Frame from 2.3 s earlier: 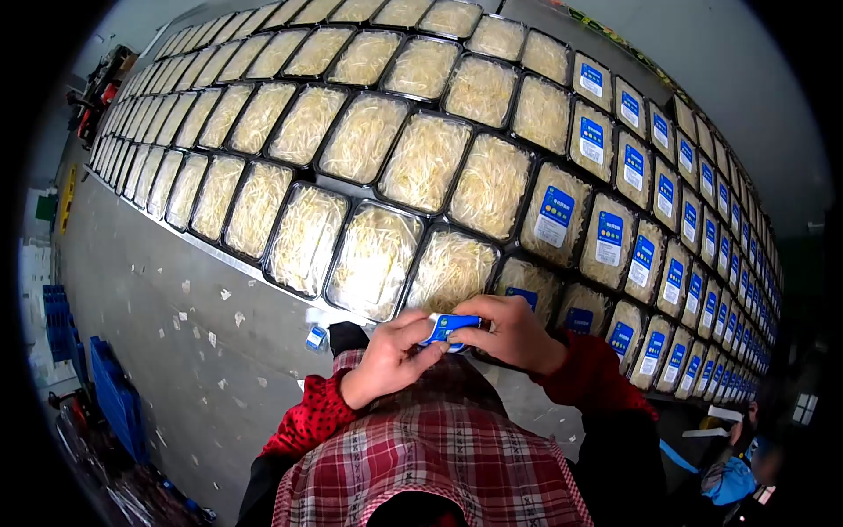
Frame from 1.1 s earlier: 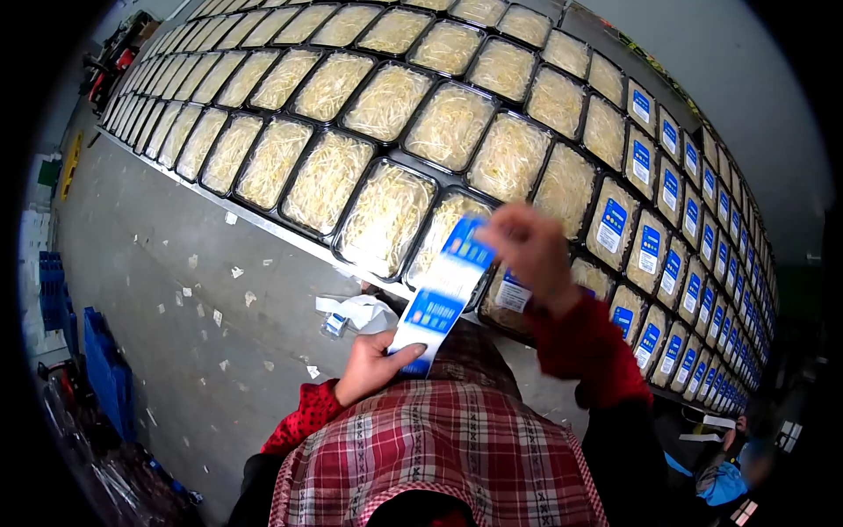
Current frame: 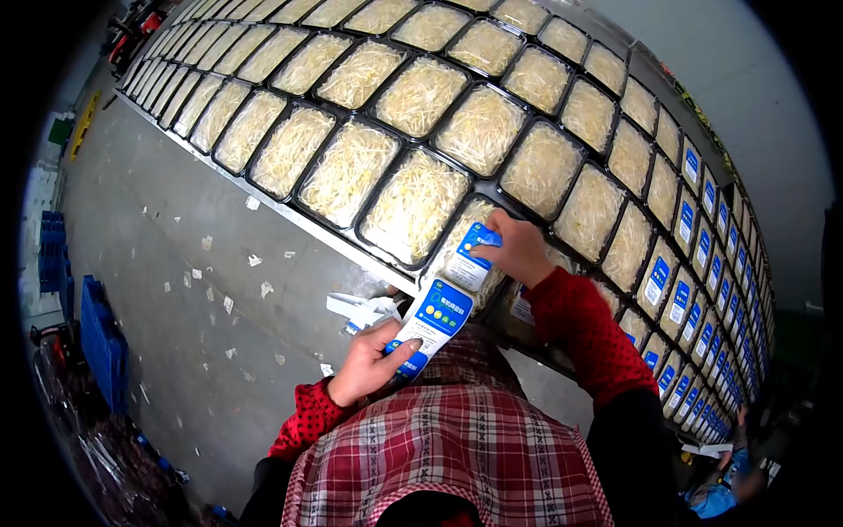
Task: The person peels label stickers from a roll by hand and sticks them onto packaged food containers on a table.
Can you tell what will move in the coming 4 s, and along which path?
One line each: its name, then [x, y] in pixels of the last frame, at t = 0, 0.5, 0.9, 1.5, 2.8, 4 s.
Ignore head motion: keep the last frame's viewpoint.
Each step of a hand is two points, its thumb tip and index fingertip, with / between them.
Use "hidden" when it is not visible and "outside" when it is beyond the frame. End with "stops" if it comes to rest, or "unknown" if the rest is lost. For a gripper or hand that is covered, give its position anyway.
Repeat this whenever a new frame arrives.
strip of blue and white labels: [429, 325] [445, 300] [444, 288] [417, 296] [458, 306] [417, 292]
blue and white label sticker: [439, 314] [450, 293] [532, 160] stops
left hand: [415, 344]/[415, 337] [437, 310]/[434, 303] [421, 315]/[425, 304] [391, 330]/[402, 320] [464, 274]/[454, 235] [416, 290]/[427, 287]
right hand: [474, 251]/[490, 229] [453, 300]/[458, 281] [541, 158]/[557, 132] [495, 241]/[509, 232] [483, 230]/[494, 223] [459, 286]/[466, 251]

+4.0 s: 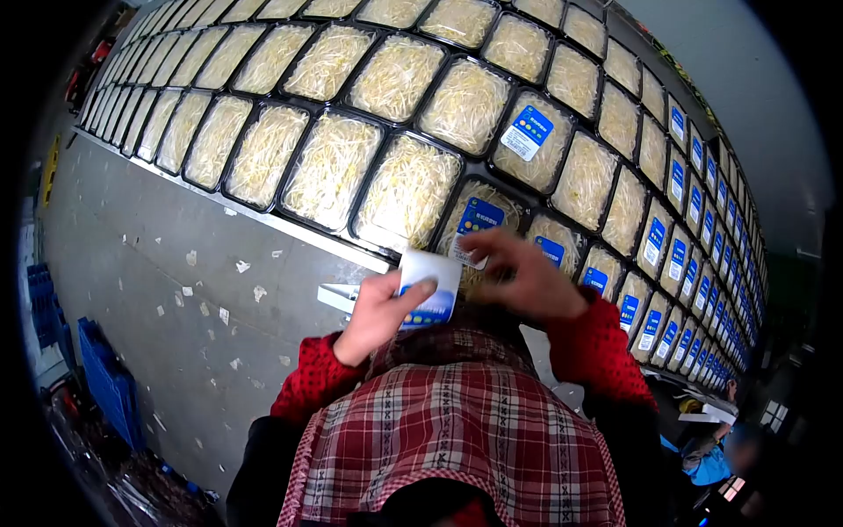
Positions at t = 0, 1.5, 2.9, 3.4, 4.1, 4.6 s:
strip of blue and white labels: [427, 290] [564, 258] [595, 216] [586, 205] [558, 175] [540, 184]
blue and white label sticker: hidden [546, 244] [620, 212] stops
blue and white label sticker: hidden hidden [648, 134] [617, 117] stops
blue and white label sticker: hidden hidden [596, 199] [596, 164] [573, 79] [574, 79]
blue and white label sticker: hidden hidden hidden hidden [556, 146] [529, 157]
left hand: [427, 288]/[436, 282] [559, 257]/[562, 244] [598, 229]/[593, 217] [593, 190]/[591, 176] [563, 163]/[557, 156] [551, 154]/[541, 151]
right hand: [471, 280]/[473, 241] [585, 238]/[581, 221] [658, 132]/[658, 131] [615, 157]/[607, 134] [574, 79]/[585, 61] [562, 125]/[561, 118]

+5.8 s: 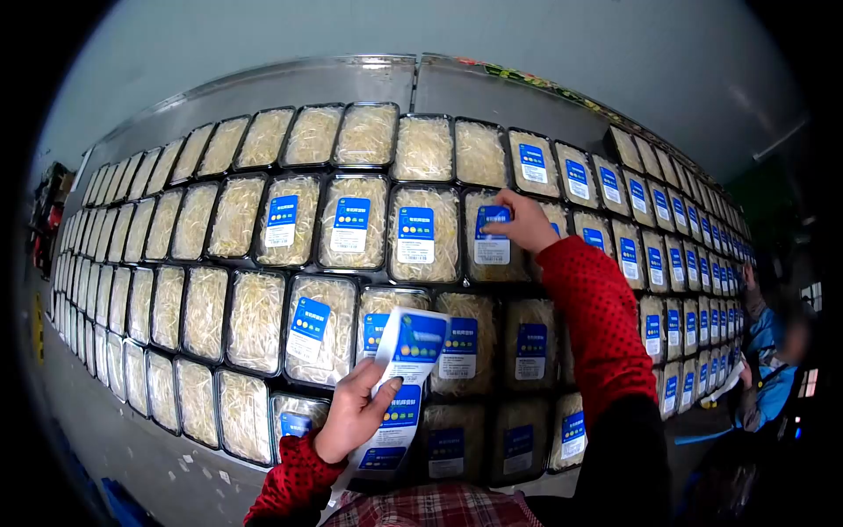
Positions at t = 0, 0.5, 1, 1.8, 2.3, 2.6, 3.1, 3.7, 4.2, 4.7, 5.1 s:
strip of blue and white labels: [398, 402] [372, 400] [387, 326] [367, 322] [334, 331] [326, 335] [308, 322] [313, 320] [290, 330] [277, 307] [258, 327]
blue and white label sticker: [416, 345] [409, 328] [480, 152] stops
blue and white label sticker: hidden hidden [408, 232] [410, 136] [411, 145] stops
blue and white label sticker: hidden hidden hidden [389, 226] [356, 230] [340, 255] [326, 232] [349, 120] [351, 137] stops
blue and white label sticker: hidden hidden hidden hidden hidden hidden hidden [317, 238] [297, 228] [298, 121] [306, 137]
left hand: [396, 384]/[391, 381] [395, 341]/[393, 330] [390, 281]/[391, 268] [378, 261]/[376, 259] [341, 256]/[339, 242] [335, 247]/[332, 249] [315, 235]/[315, 227] [315, 249]/[316, 251] [287, 250]/[286, 239] [271, 253]/[276, 254] [252, 258]/[252, 257]
right hand: [487, 229]/[497, 209] [413, 331]/[414, 314] [472, 147]/[481, 130] [414, 130]/[419, 124] [361, 229]/[354, 210] [353, 173]/[350, 168] [321, 222]/[319, 222] [344, 115]/[352, 104] [304, 226]/[300, 215] [295, 116]/[306, 105] [261, 204]/[260, 193]

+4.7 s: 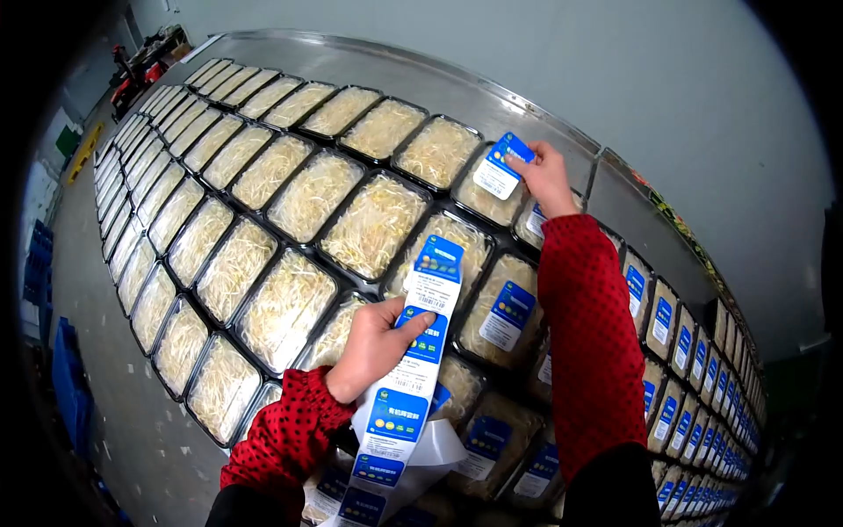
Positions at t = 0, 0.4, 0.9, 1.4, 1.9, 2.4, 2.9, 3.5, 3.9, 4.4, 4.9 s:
strip of blue and white labels: [407, 382] [370, 390] [314, 392] [285, 356] [303, 355] [272, 375] [254, 412] [263, 420] [251, 479] [263, 488] outside
blue and white label sticker: [502, 166] [493, 183] stops
blue and white label sticker: [435, 270] [421, 271] [361, 319] [332, 262] [432, 144] stops
blue and white label sticker: hidden hidden hidden hidden [354, 271] [324, 292] [281, 349] [361, 222] stops
blue and white label sticker: hidden hidden hidden hidden hidden hidden hidden [284, 350] [280, 435] [336, 361] [335, 363]
blue and white label sticker: hidden hidden hidden hidden hidden hidden hidden hidden hidden [272, 465] [231, 526]
left hand: [431, 319]/[430, 318] [400, 309]/[397, 304] [357, 314]/[347, 317] [329, 266]/[335, 256] [332, 294]/[336, 294] [310, 305]/[312, 286] [274, 350]/[273, 348] [272, 379]/[276, 373] [266, 443]/[264, 428] [259, 491]/[257, 481] outside/[237, 524]
right hand: [505, 161]/[517, 154] [440, 250]/[436, 230] [426, 151]/[426, 156] [338, 252]/[337, 253] [430, 136]/[447, 124] [329, 285]/[329, 278] [299, 291]/[302, 281] [352, 238]/[368, 196] [283, 441]/[281, 427] [328, 378]/[349, 345] [232, 518]/[239, 511]

